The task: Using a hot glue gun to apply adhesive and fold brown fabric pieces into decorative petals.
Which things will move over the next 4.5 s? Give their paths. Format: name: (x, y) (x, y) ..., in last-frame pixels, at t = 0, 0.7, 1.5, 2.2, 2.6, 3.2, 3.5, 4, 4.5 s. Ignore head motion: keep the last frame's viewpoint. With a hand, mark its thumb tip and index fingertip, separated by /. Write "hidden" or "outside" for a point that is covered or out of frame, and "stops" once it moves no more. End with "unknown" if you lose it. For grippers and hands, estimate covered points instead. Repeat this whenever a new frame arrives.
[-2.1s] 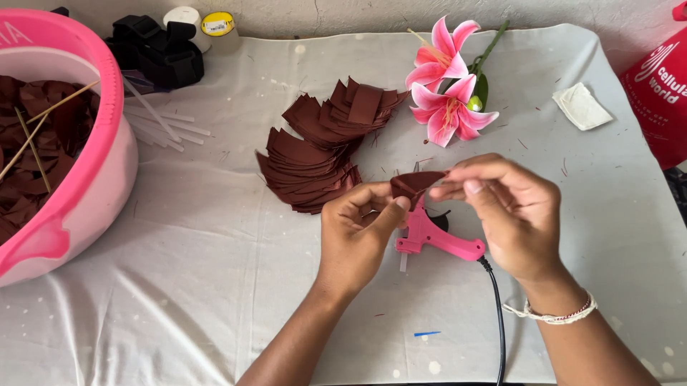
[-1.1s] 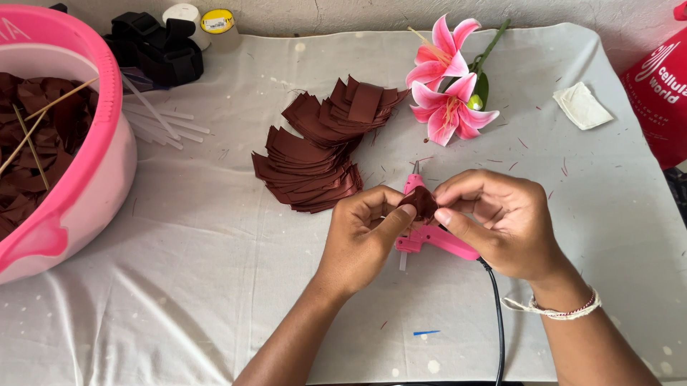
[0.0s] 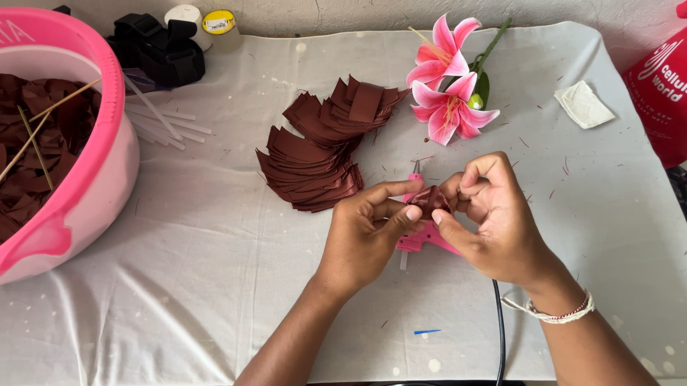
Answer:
pink hot glue gun: (425, 233) (425, 233) (425, 233) (425, 233) (425, 233) (425, 233) (421, 227) (421, 207) (454, 177)
brown fabric petal: (429, 200) (428, 208) (407, 193) (418, 211) (404, 200) outside hidden hidden hidden
left hand: (420, 211)/(422, 185) (429, 221)/(415, 186) (403, 195)/(397, 188) (394, 196)/(411, 174) (407, 203)/(401, 177) outside (227, 184)/(223, 177) (310, 165)/(318, 151) (292, 132)/(280, 158)
right hand: (438, 214)/(468, 188) (430, 206)/(433, 189) (454, 174)/(450, 215) (449, 186)/(438, 204) (443, 185)/(437, 196) (431, 210)/(443, 196) (433, 269)/(453, 220) (456, 230)/(433, 202) (431, 196)/(443, 198)

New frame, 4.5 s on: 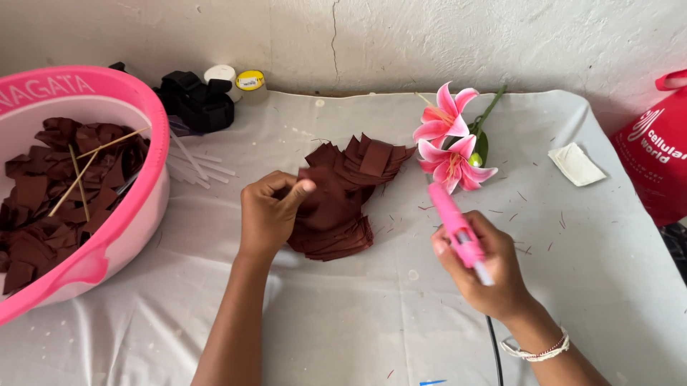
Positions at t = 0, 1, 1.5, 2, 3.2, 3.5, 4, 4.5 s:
pink hot glue gun: (458, 229) (502, 232) (450, 250) (440, 250) (438, 253) (425, 236) stops
brown fabric strip: (320, 193) (427, 243) (380, 228) (381, 226) (370, 221) (397, 241) (389, 245) (387, 247)
left hand: (313, 181)/(301, 203) (438, 269)/(431, 243) (374, 232)/(367, 254) (374, 230)/(379, 243) (368, 219)/(370, 237) (400, 247)/(395, 255) (406, 252)/(399, 259) (409, 257)/(390, 268)
right hand: (438, 244)/(449, 247) (449, 236)/(476, 232) (434, 258)/(459, 273) (424, 259)/(460, 272) (455, 275)/(451, 252) (443, 250)/(437, 245) (426, 252)/(424, 252) (421, 259)/(419, 263)

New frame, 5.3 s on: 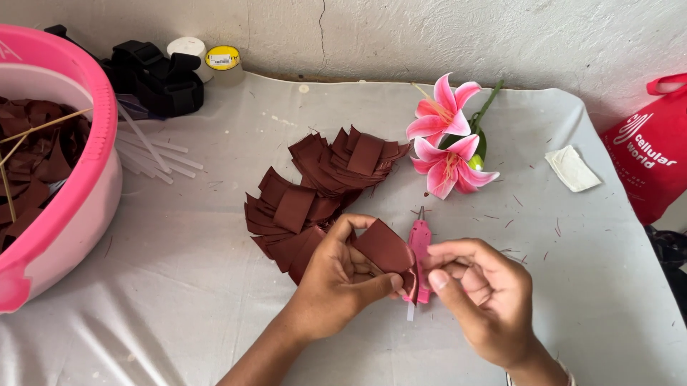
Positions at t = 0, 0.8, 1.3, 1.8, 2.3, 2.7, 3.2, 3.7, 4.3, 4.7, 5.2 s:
pink hot glue gun: (422, 261) (422, 261) (422, 261) (422, 261) (422, 261) (422, 261) (422, 261) (422, 261) (422, 261) (458, 264) (436, 274)
brown fabric strip: (386, 251) (396, 251) (404, 263) (396, 251) (396, 249) (407, 275) (412, 279) (413, 256) (368, 229) (353, 226) (366, 237)
left hand: (404, 282)/(384, 239) (402, 277)/(397, 270) (412, 287)/(401, 301) (406, 278)/(398, 293) (398, 269)/(387, 286) (407, 291)/(392, 303) (394, 269)/(378, 273) (396, 262)/(387, 224) (350, 216)/(351, 240) (335, 212)/(342, 226) (355, 223)/(360, 232)
right hand: (435, 276)/(429, 255) (419, 272)/(416, 280) (427, 272)/(428, 288) (419, 279)/(427, 308) (410, 303)/(407, 292) (469, 259)/(424, 298) (435, 268)/(434, 264) (444, 264)/(455, 268) (443, 308)/(453, 248) (463, 280)/(455, 273) (434, 290)/(460, 299)

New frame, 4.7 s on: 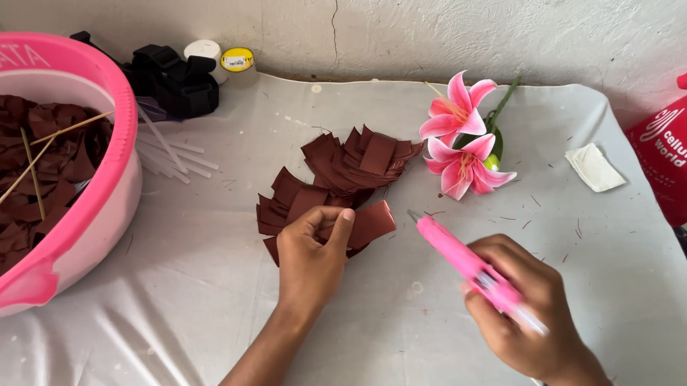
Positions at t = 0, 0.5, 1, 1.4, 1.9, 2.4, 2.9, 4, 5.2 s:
pink hot glue gun: (470, 266) (451, 276) (450, 282) (447, 283) (457, 279) (458, 285) (464, 277) (446, 297) (432, 325)
brown fabric strip: (365, 225) (378, 236) (381, 237) (380, 237) (378, 231) (377, 228) (386, 241) (392, 249) (407, 296)
left hand: (347, 212)/(354, 226) (367, 223)/(372, 232) (368, 223)/(373, 233) (367, 223)/(372, 232) (362, 219)/(367, 226) (360, 217)/(365, 225) (375, 229)/(378, 236) (376, 230)/(376, 248) (420, 278)/(411, 296)
right hand: (476, 281)/(469, 274) (447, 291)/(474, 301) (447, 295)/(471, 306) (451, 297)/(476, 307) (463, 294)/(490, 301) (469, 301)/(485, 307) (468, 291)/(494, 300) (462, 329)/(449, 304) (431, 298)/(433, 293)

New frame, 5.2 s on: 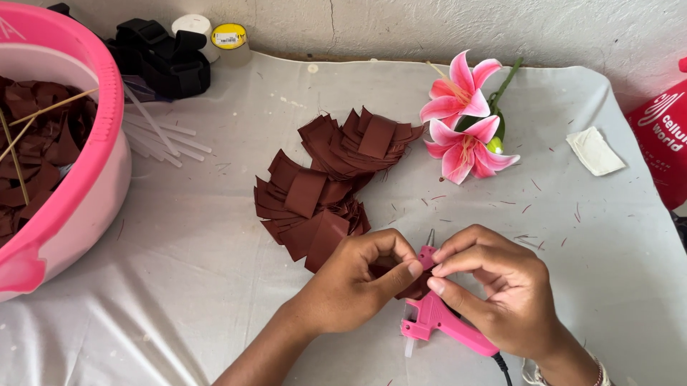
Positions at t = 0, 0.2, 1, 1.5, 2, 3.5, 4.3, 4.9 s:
pink hot glue gun: (435, 310) (435, 310) (435, 310) (435, 310) (435, 310) (435, 310) (491, 215) (472, 208)
brown fabric strip: (409, 281) (409, 282) (413, 275) (423, 262) (426, 277) (362, 200) (380, 211) (413, 234)
left hand: (422, 263)/(413, 281) (424, 265)/(415, 281) (420, 265)/(410, 250) (417, 253)/(394, 238) (428, 264)/(399, 248) (354, 201)/(352, 181) (369, 214)/(369, 207) (388, 241)/(386, 236)
right hand: (433, 283)/(436, 278) (433, 281)/(436, 278) (440, 267)/(462, 224) (424, 275)/(421, 280) (443, 264)/(460, 296) (367, 306)/(391, 228) (431, 236)/(437, 228) (427, 239)/(441, 221)

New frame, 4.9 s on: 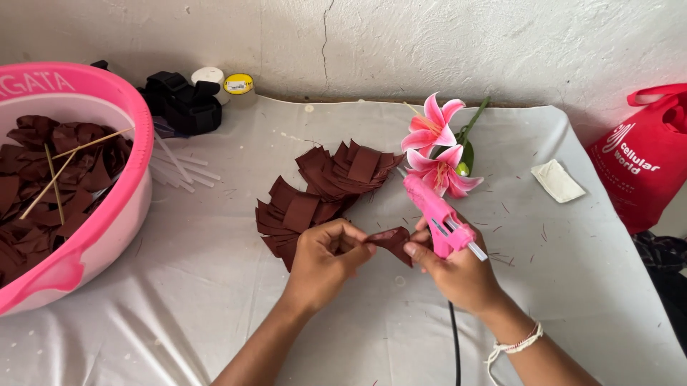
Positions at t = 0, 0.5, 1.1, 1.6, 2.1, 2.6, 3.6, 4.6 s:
pink hot glue gun: (439, 218) (438, 217) (431, 256) (426, 258) (423, 260) (435, 253) (418, 255) (400, 282)
brown fabric strip: (393, 242) (396, 245) (368, 201) (372, 202) (372, 203) (371, 201) (356, 190) (393, 232)
left hand: (371, 248)/(369, 244) (371, 255)/(373, 251) (352, 219)/(350, 221) (357, 221)/(354, 224) (359, 222)/(355, 226) (355, 219)/(351, 224) (341, 213)/(341, 215) (391, 249)/(391, 266)
right hand: (406, 247)/(417, 231) (420, 231)/(421, 224) (429, 270)/(430, 281) (434, 276)/(442, 282) (431, 277)/(442, 283) (442, 268)/(448, 278) (430, 267)/(445, 270) (418, 259)/(403, 264)

